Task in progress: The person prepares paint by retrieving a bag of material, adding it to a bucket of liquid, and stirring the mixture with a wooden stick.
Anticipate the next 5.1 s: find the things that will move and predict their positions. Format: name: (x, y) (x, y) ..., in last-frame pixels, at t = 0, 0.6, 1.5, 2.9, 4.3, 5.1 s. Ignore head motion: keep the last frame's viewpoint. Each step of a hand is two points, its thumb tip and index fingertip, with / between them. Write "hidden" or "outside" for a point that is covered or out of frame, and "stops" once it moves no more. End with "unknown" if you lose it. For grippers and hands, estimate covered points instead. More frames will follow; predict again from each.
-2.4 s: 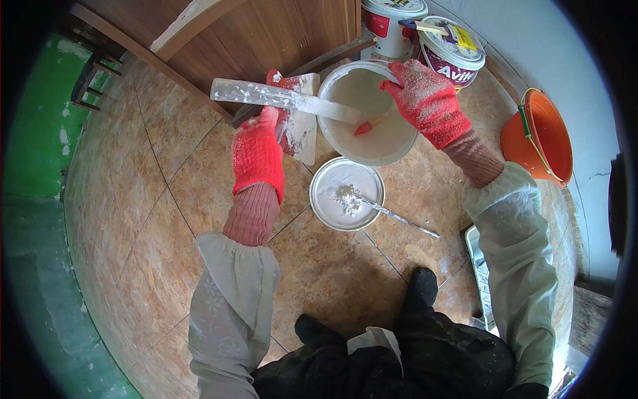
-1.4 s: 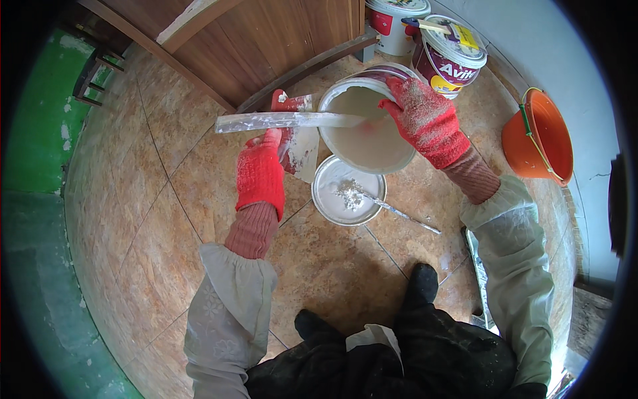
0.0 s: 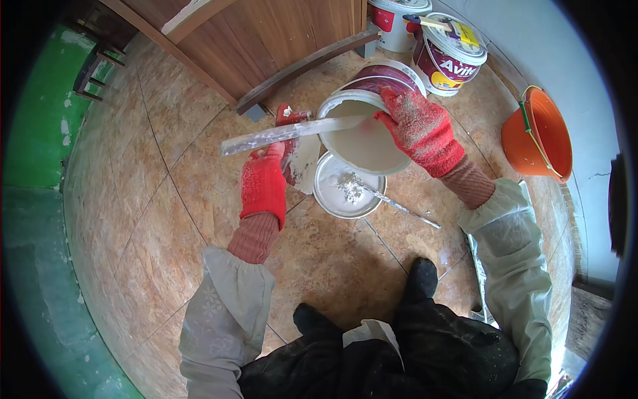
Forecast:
open white and purple paint bucket: (371, 118) (370, 117) (403, 79) (389, 91) stops
wide red plaster scraper: (300, 152) (299, 150) (325, 72) (389, 62) stops
long flat paint-coated stick: (292, 132) (291, 129) (362, 18) (390, 26) (390, 26) hidden
thin wooden stirring stick: (398, 205) (398, 205) (398, 205) (401, 190) (370, 220) (365, 219)
left hand: (277, 139)/(280, 154) (277, 137)/(281, 153) (322, 36)/(319, 59) (391, 122)/(392, 112) (293, 184)/(288, 173) (308, 182)/(302, 176)
right hand: (382, 117)/(386, 91) (379, 119)/(383, 92) (443, 39)/(446, 48) (427, 202)/(420, 184) (348, 234)/(349, 226) (348, 237)/(349, 230)

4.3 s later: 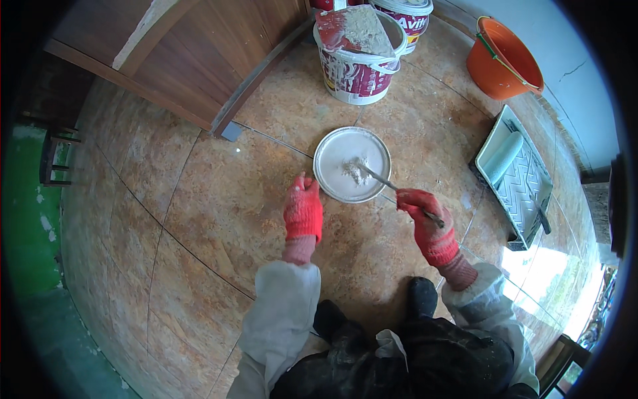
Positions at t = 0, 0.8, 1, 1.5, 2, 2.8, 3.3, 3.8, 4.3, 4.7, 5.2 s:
thin wooden stirring stick: (399, 191) (393, 191) (398, 199) (397, 194) (406, 205) (406, 199) (404, 206) (408, 207) (402, 214) (409, 197) (406, 220)
left hand: (315, 182)/(302, 173) (325, 176)/(315, 173) (327, 177)/(317, 176) (326, 180)/(318, 179) (329, 178)/(325, 179) (333, 184)/(331, 185) (332, 188)/(330, 188) (334, 192)/(330, 190) (334, 194)/(332, 193) (335, 198)/(336, 196) (335, 199)/(335, 198)
right hand: (405, 207)/(404, 197) (406, 210)/(405, 202) (405, 213)/(404, 206) (404, 209)/(404, 200) (412, 221)/(412, 214) (409, 216)/(409, 207) (407, 226)/(408, 219) (415, 223)/(416, 217) (401, 236)/(404, 231) (411, 217)/(411, 211) (406, 243)/(409, 237)

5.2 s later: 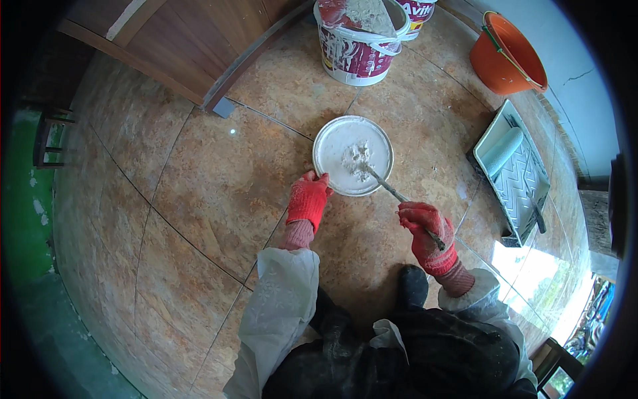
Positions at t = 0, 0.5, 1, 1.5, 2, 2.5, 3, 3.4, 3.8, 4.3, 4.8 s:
thin wooden stirring stick: (403, 201) (403, 208) (396, 202) (394, 201) (391, 195) (392, 199) (393, 189) (396, 183) (403, 167) (412, 168) (411, 177)
left hand: (328, 173)/(328, 173) (332, 179)/(333, 177) (333, 182)/(334, 184) (334, 184)/(335, 189) (340, 188)/(341, 193) (342, 189)/(343, 197) (345, 187)/(346, 202) (330, 174)/(318, 177) (332, 177)/(320, 174) stops
right hand: (403, 222)/(407, 214) (405, 229)/(408, 222) (399, 226)/(400, 219) (397, 224)/(394, 218) (391, 214)/(390, 205) (392, 220)/(391, 211) (395, 209)/(393, 201) (396, 202)/(397, 193) (404, 182)/(405, 174) (429, 169)/(424, 167) (419, 193)/(421, 186)

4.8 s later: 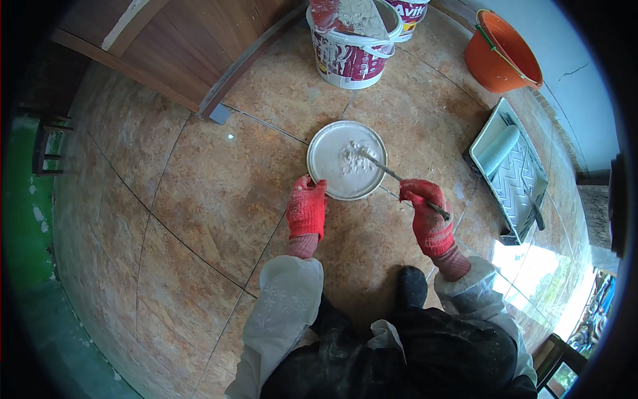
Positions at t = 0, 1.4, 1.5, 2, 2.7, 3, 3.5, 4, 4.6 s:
round white bucket lid: (347, 161) (347, 158) (345, 155) (345, 156) (346, 155) (348, 158) (345, 154) (344, 151) (346, 146)
thin wooden stirring stick: (402, 181) (379, 195) (379, 191) (374, 195) (380, 182) (385, 190) (385, 193) (392, 161) (393, 161)
left hand: (326, 180)/(318, 179) (324, 177)/(322, 179) (323, 176)/(321, 178) (322, 175)/(319, 177) (323, 175)/(320, 177) (326, 176)/(325, 178) (326, 176)/(320, 174) (315, 159)/(303, 155) (316, 155)/(311, 155)
right hand: (410, 196)/(412, 189) (380, 222)/(377, 210) (376, 219)/(374, 206) (369, 222)/(369, 210) (382, 208)/(377, 198) (387, 219)/(384, 207) (388, 220)/(385, 210) (396, 181)/(397, 174) (402, 172)/(402, 167)

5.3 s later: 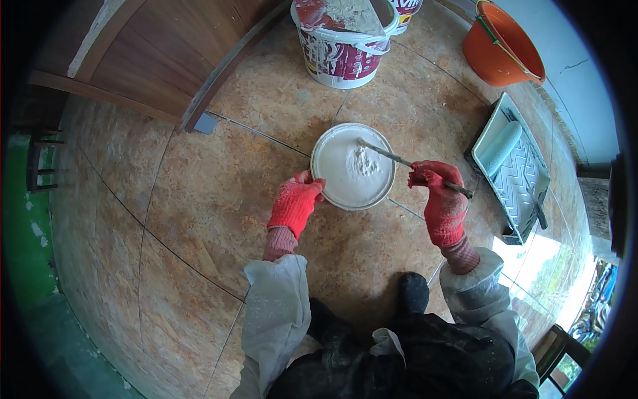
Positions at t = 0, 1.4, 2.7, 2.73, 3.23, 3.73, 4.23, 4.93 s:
round white bucket lid: (353, 167) (357, 175) (358, 179) stops
thin wooden stirring stick: (413, 167) (418, 186) (411, 193) (411, 200) (406, 219) (400, 222) (400, 218) (395, 166)
left hand: (324, 182)/(321, 180) (335, 200)/(333, 198) (334, 202)/(332, 199) (334, 203)/(332, 200) (334, 204)/(333, 202) (333, 203)/(333, 200) stops
right hand: (426, 176)/(425, 168) (426, 200)/(426, 192) (419, 203)/(420, 196) (418, 211)/(418, 204) (411, 228)/(411, 219) (406, 238)/(402, 228) (424, 228)/(402, 218) (414, 155)/(405, 159)

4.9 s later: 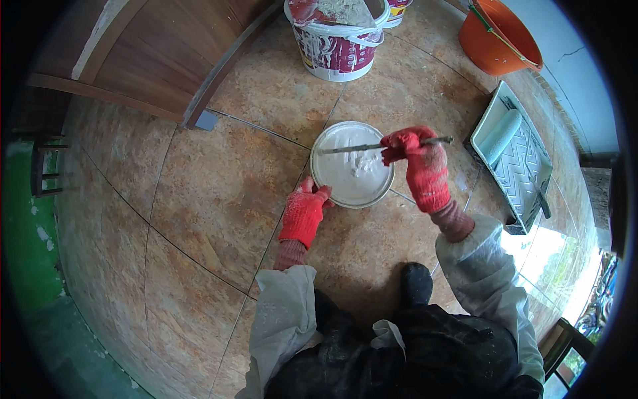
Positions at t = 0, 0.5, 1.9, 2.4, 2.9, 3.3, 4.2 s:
thin wooden stirring stick: (384, 146) (396, 146) (412, 148) (409, 158) (406, 169) (414, 175) (414, 177)
right hand: (401, 134)/(394, 139) (421, 135)/(412, 139) (421, 149)/(418, 147) (419, 161)/(416, 156) (414, 172)/(412, 168) (420, 183)/(418, 179) (421, 182)/(420, 177)

